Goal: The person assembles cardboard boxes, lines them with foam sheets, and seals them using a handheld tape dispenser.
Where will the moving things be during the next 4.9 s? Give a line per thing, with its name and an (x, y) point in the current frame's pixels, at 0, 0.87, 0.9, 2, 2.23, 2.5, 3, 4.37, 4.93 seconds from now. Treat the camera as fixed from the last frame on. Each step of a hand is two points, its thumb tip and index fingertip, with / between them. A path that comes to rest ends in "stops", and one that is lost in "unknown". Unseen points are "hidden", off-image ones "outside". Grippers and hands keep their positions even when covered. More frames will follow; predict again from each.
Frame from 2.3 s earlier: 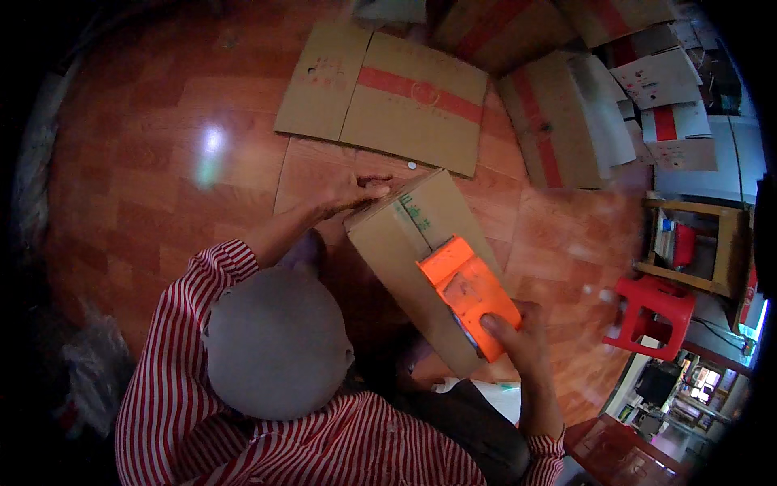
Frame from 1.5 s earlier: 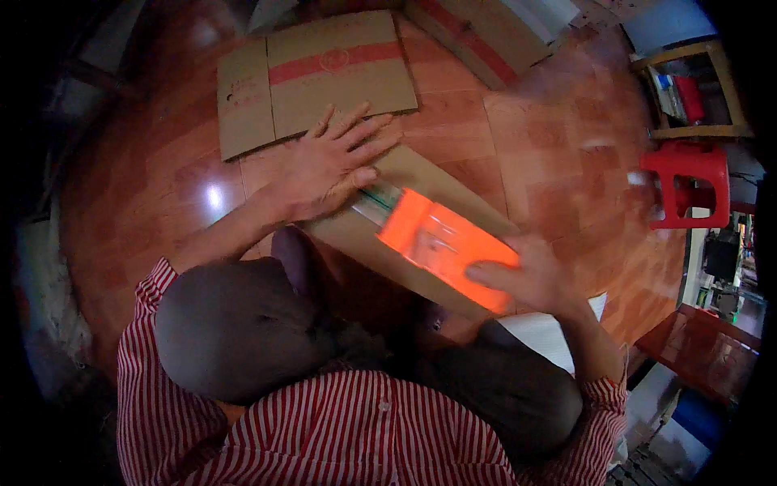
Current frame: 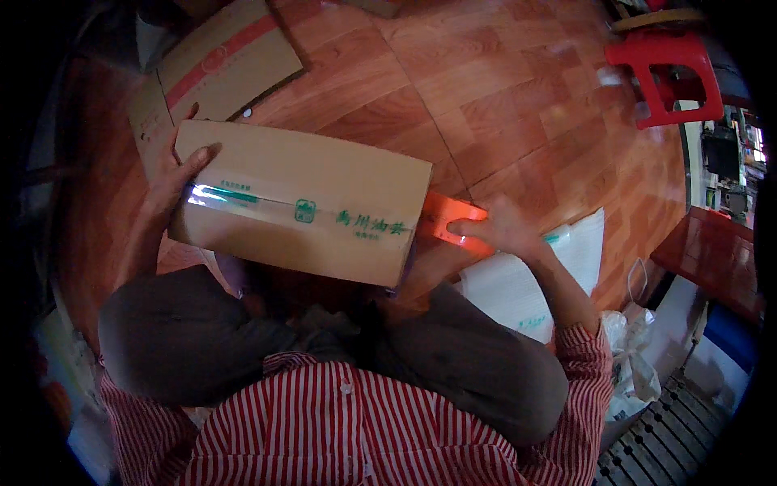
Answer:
orange tape dispenser: (454, 222) (443, 219) (442, 216) (431, 244) (479, 165) (503, 164) (499, 175) (512, 150) (457, 193)
cardboard box with red stripe: (301, 204) (304, 173) (303, 175) (315, 171) (309, 179) (322, 176) (325, 168) (347, 171) (311, 178)
left hand: (209, 149)/(193, 106) (215, 145)/(214, 121) (214, 145)/(213, 122) (216, 137)/(198, 114) (204, 146)/(198, 120) (192, 148)/(201, 136) (238, 181)/(261, 186) (414, 83)/(413, 31) (371, 102)/(378, 142)
right hand: (454, 232)/(470, 225) (428, 209)/(457, 205) (428, 206)/(456, 203) (431, 226)/(443, 216) (470, 182)/(489, 171) (485, 168)/(501, 163) (446, 110)/(420, 98) (510, 171)/(507, 169) (468, 266)/(471, 209)

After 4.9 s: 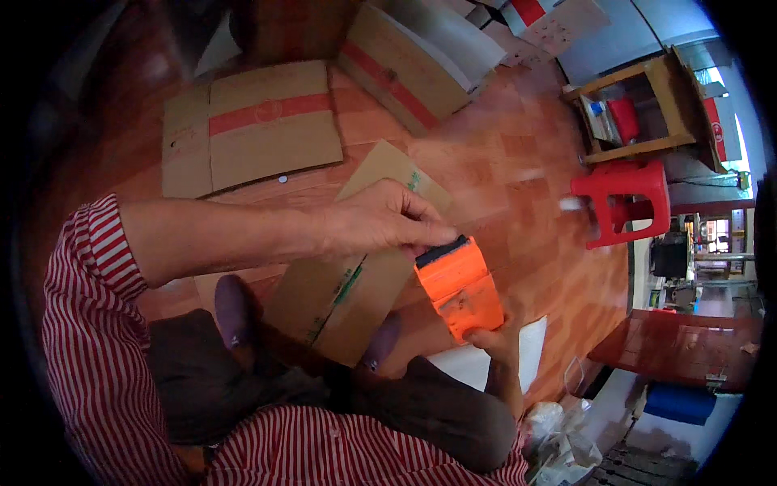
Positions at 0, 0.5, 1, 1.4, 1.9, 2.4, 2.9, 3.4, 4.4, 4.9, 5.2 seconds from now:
orange tape dispenser: (460, 289) (449, 274) (484, 317) (470, 313) (448, 303) (393, 306) (418, 339) (384, 298) (452, 305) stops
cardboard box with red stripe: (352, 261) (352, 261) (352, 261) (352, 261) (355, 253) (346, 248) (349, 255) (335, 243) (359, 267) (360, 211) (417, 215)
left hand: (452, 233)/(439, 252) (414, 217)/(412, 219) (278, 140)/(274, 146) (276, 165)/(274, 171) (317, 214)/(317, 207) (381, 205)/(387, 164) (373, 213)/(384, 171) (320, 184)/(316, 171) (356, 189)/(369, 190) (295, 175)/(320, 181) (278, 177)/(316, 184)
right hand: (464, 333)/(464, 300) (452, 326)/(453, 290) (502, 345)/(496, 331) (484, 338)/(480, 327) (459, 326)/(454, 318) (402, 332)/(401, 319) (427, 357)/(424, 345) (389, 309)/(403, 312) (422, 261)/(404, 250) (470, 210)/(461, 208) (377, 260)/(392, 251)

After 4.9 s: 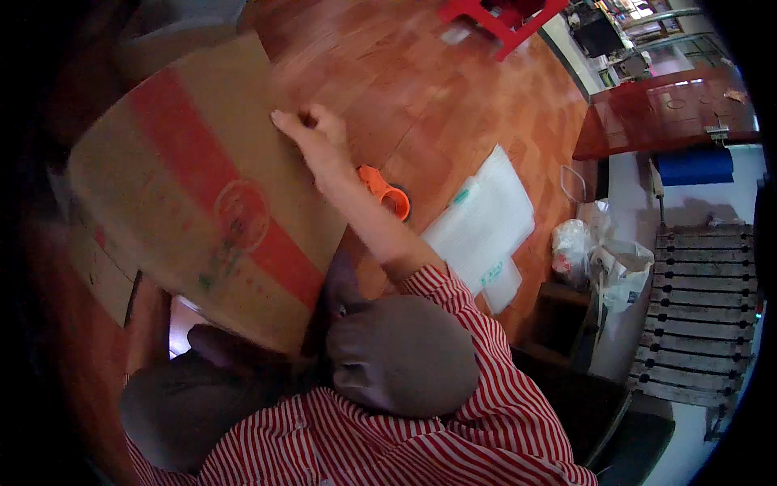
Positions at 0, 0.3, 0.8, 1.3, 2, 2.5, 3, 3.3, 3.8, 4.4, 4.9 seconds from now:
cardboard box with red stripe: (212, 200) (249, 161) (260, 164) stops
white foam sheet: (482, 225) (482, 225) (482, 225) (464, 237) (489, 228) (410, 41) outside (305, 39) (257, 173) (250, 190) (269, 189)
left hand: (149, 225)/(174, 207) (133, 242)/(162, 217) (99, 219)/(121, 204) (79, 184)/(97, 170) (246, 177)/(254, 101) (310, 54)/outside unknown
right hand: (278, 115)/(282, 118) (237, 233)/(237, 216) (465, 233)/(482, 229) (458, 275)/(460, 278) (556, 136)/(556, 143) outside outside outside (356, 166)/(348, 157) (320, 172)/(325, 162) (391, 147)/(384, 136)

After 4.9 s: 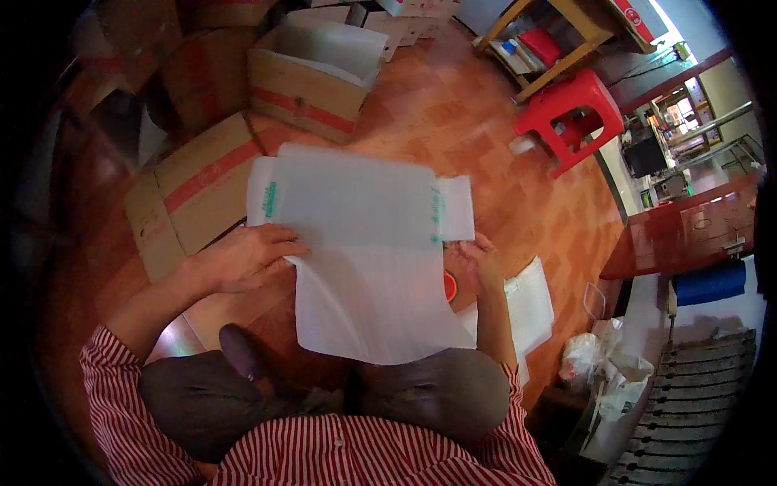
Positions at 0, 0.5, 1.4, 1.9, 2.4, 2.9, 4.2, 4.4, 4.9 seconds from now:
cardboard box with red stripe: (360, 219) (360, 219) (360, 219) (360, 236) (360, 228) (359, 240) (405, 206) (424, 91) outside
white foam sheet: (364, 243) (366, 241) (354, 196) (359, 209) (362, 199) (359, 208) (411, 156) (469, 12) outside
left hand: (284, 266)/(301, 250) (288, 261)/(304, 246) (330, 256)/(342, 247) (320, 258)/(314, 249) (379, 261)/(360, 263) (363, 232)/(362, 234) (206, 123)/(230, 122) (106, 204)/(115, 200) (150, 270)/(152, 268)
right hand: (465, 242)/(460, 232) (502, 239)/(499, 226) (349, 245)/(335, 228) (380, 255)/(388, 252) (430, 283)/(426, 253) (408, 272)/(403, 266) (493, 269)/(493, 268) (530, 159)/(532, 176) outside

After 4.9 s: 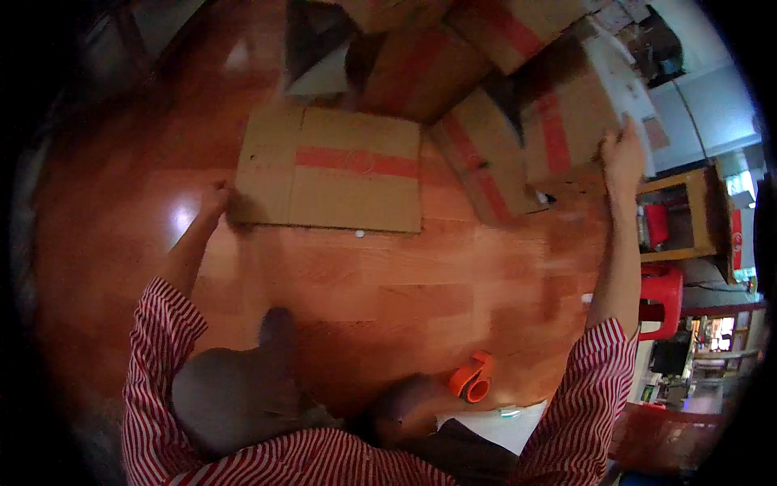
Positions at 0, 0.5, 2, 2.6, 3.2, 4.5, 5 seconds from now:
cardboard box with red stripe: (580, 115) (578, 144) stops
white foam sheet: (622, 79) (642, 167) stops
cardboard box with red stripe: (328, 168) (327, 168) (411, 292) (404, 298) (396, 312) (407, 334) (401, 307)
left hand: (231, 190)/(232, 188) (238, 188)/(238, 182) (383, 261)/(362, 265) (346, 242)/(324, 245) (339, 261)/(322, 260) (393, 301)/(390, 293) (362, 239)/(360, 247)
right hand: (615, 127)/(626, 117) (404, 217)/(417, 213) (450, 334)/(469, 306) (443, 398)/(442, 389) (439, 411)/(445, 398) (402, 411)/(416, 384) (408, 355)/(419, 334)

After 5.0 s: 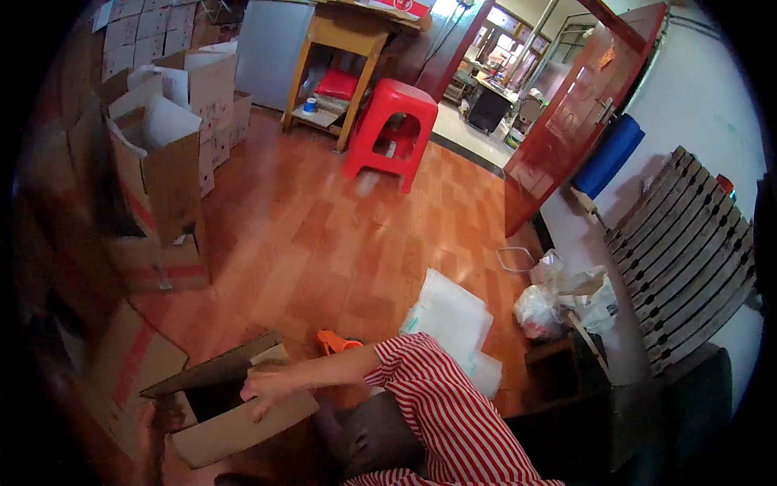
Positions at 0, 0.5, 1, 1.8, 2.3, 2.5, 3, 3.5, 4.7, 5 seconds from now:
orange tape dispenser: (338, 344) (338, 344) (338, 344) (338, 344) (338, 344) (338, 344) (336, 343) (217, 395) (232, 422) (224, 414)
cardboard box with red stripe: (233, 401) (230, 401) (224, 409) (232, 415) (239, 421) (246, 422) (239, 419) (218, 430) (199, 444) (199, 444)
left hand: (156, 406)/(165, 409) (183, 421)/(173, 403) (195, 425)/(176, 404) (179, 424)/(169, 412) (174, 424)/(170, 420) (174, 428)/(168, 422) (177, 425)/(167, 418) (175, 419)/(167, 405) (192, 425)/(200, 428) (158, 422)/(162, 421)
right hand: (261, 422)/(254, 401) (226, 384)/(206, 358) (249, 411)/(218, 382) (263, 352)/(267, 343) (277, 356)/(282, 355) (330, 333)/(334, 334) (340, 350)/(352, 343) (259, 396)/(253, 390) (268, 423)/(264, 413) (258, 415)/(260, 409)

